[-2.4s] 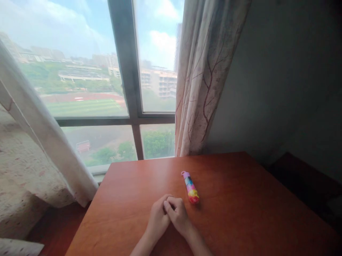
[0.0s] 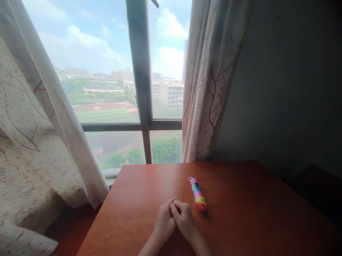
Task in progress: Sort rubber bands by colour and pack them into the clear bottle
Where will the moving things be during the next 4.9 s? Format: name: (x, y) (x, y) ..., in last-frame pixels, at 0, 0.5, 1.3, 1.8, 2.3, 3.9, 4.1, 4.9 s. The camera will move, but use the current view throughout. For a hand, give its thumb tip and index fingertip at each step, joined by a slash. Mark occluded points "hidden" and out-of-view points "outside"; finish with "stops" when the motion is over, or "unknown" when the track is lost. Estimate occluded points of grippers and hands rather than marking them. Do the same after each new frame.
clear bottle of coloured rubber bands: (198, 196) (198, 196) (198, 196) (198, 196) (197, 193) (159, 197) (154, 196) (158, 193)
pink bottle cap: (193, 181) (193, 181) (193, 181) (193, 181) (192, 181) (177, 199) (169, 196) (173, 195)
left hand: (176, 212)/(180, 212) (176, 213)/(182, 208) (176, 214)/(182, 207) (177, 213)/(182, 206) (176, 209)/(179, 199) (165, 195)/(167, 193) (159, 192)/(162, 191) (164, 194)/(162, 189)
right hand: (171, 204)/(174, 216) (171, 205)/(174, 218) (171, 206)/(174, 218) (172, 206)/(173, 218) (193, 182)/(193, 177) (173, 192)/(169, 200) (164, 202)/(167, 190) (169, 195)/(170, 187)

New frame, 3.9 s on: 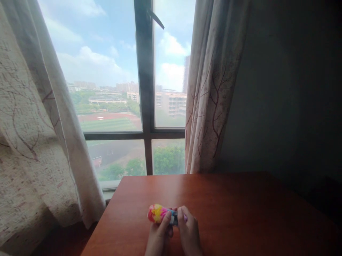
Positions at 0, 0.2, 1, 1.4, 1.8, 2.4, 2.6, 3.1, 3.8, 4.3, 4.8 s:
clear bottle of coloured rubber bands: (163, 215) (157, 213) (161, 210) (149, 205) (131, 198) (129, 198) (126, 201) (121, 200) (120, 198) (124, 197) (127, 198)
pink bottle cap: (183, 217) (174, 214) (179, 212) (165, 213) (146, 207) (145, 208) (149, 207) (151, 207) (143, 217) (146, 196) (147, 195)
bunch of black rubber bands: hidden hidden hidden hidden hidden hidden (135, 204) (130, 206) (128, 206) (130, 207) (134, 207)
left hand: (170, 212)/(171, 209) (163, 208)/(165, 207) (169, 211)/(166, 205) (156, 206)/(154, 205) (141, 197)/(137, 197) (137, 198)/(134, 198) (133, 198)/(131, 198) (127, 197)/(126, 197) (128, 197)/(125, 197) (131, 198)/(129, 196) (136, 199)/(132, 197)
right hand: (178, 208)/(173, 218) (169, 220)/(171, 206) (174, 212)/(175, 203) (158, 219)/(161, 212) (147, 201)/(148, 197) (139, 215)/(146, 204) (144, 212)/(148, 202) (156, 204)/(149, 203) (140, 219)/(143, 213) (146, 200)/(148, 192) (148, 208)/(148, 199)

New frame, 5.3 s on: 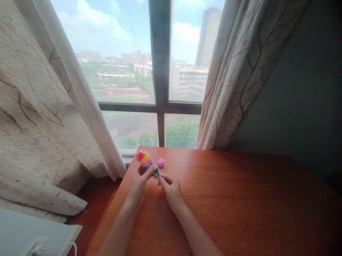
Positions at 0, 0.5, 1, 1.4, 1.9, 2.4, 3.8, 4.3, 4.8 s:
clear bottle of coloured rubber bands: (148, 164) (139, 170) (140, 170) (143, 169) (135, 168) (145, 170) (145, 169) (138, 169) (142, 166)
bunch of black rubber bands: (156, 172) (148, 177) (150, 174) (153, 173) (151, 182) (151, 186) (151, 186) (156, 189) (155, 189)
left hand: (155, 166)/(152, 164) (146, 170)/(142, 169) (147, 170)/(144, 168) (151, 171)/(147, 169) (144, 168)/(139, 166) (148, 168)/(149, 170) (152, 169)/(147, 168) (145, 168)/(141, 167) (154, 172)/(147, 167)
right hand: (159, 177)/(155, 179) (154, 188)/(151, 181) (149, 193)/(148, 174) (153, 179)/(149, 177) (152, 183)/(151, 178) (154, 195)/(148, 176) (154, 181)/(153, 179) (164, 191)/(158, 187) (163, 191)/(156, 192)

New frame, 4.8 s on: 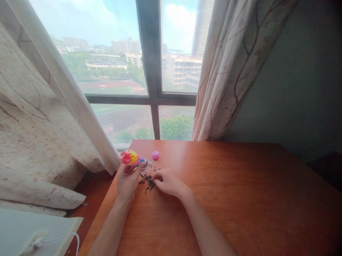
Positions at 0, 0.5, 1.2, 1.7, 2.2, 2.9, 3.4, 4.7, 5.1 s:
clear bottle of coloured rubber bands: (134, 159) (138, 160) (139, 160) (135, 163) (136, 161) (139, 161) (133, 160) (137, 161) (142, 161)
left hand: (146, 164)/(139, 160) (148, 165)/(143, 162) (146, 163)/(145, 161) (141, 163)/(136, 162) (142, 163)/(137, 162) (143, 162)/(140, 161) (137, 161)/(132, 162) (143, 164)/(137, 161) (150, 170)/(145, 161)
right hand: (157, 182)/(149, 183) (162, 172)/(156, 172) (151, 174)/(151, 166) (155, 168)/(153, 165) (155, 170)/(152, 170) (150, 172)/(147, 170) (152, 175)/(151, 168) (149, 170)/(149, 169) (157, 173)/(153, 167)

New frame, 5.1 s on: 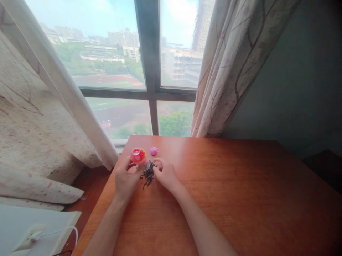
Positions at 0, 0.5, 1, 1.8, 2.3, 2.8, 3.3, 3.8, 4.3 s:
clear bottle of coloured rubber bands: (139, 157) (137, 156) (127, 156) (133, 159) (121, 159) (128, 161) (137, 160) (139, 158) (133, 159)
bunch of blue rubber bands: (142, 160) (140, 158) (138, 157) (142, 162) (141, 175) (143, 183) stops
left hand: (148, 166)/(142, 157) (146, 165)/(139, 156) (134, 156)/(129, 155) (136, 159)/(134, 158) (126, 158)/(123, 156) (131, 156)/(129, 158) (142, 158)/(140, 159) (143, 159)/(139, 158) (135, 157)/(132, 157)
right hand: (155, 169)/(151, 163) (155, 169)/(150, 163) (151, 168)/(148, 162) (147, 170)/(142, 170) (145, 180)/(142, 177) (150, 170)/(143, 167) (144, 180)/(141, 168) (148, 167)/(145, 165) (147, 169)/(145, 170)

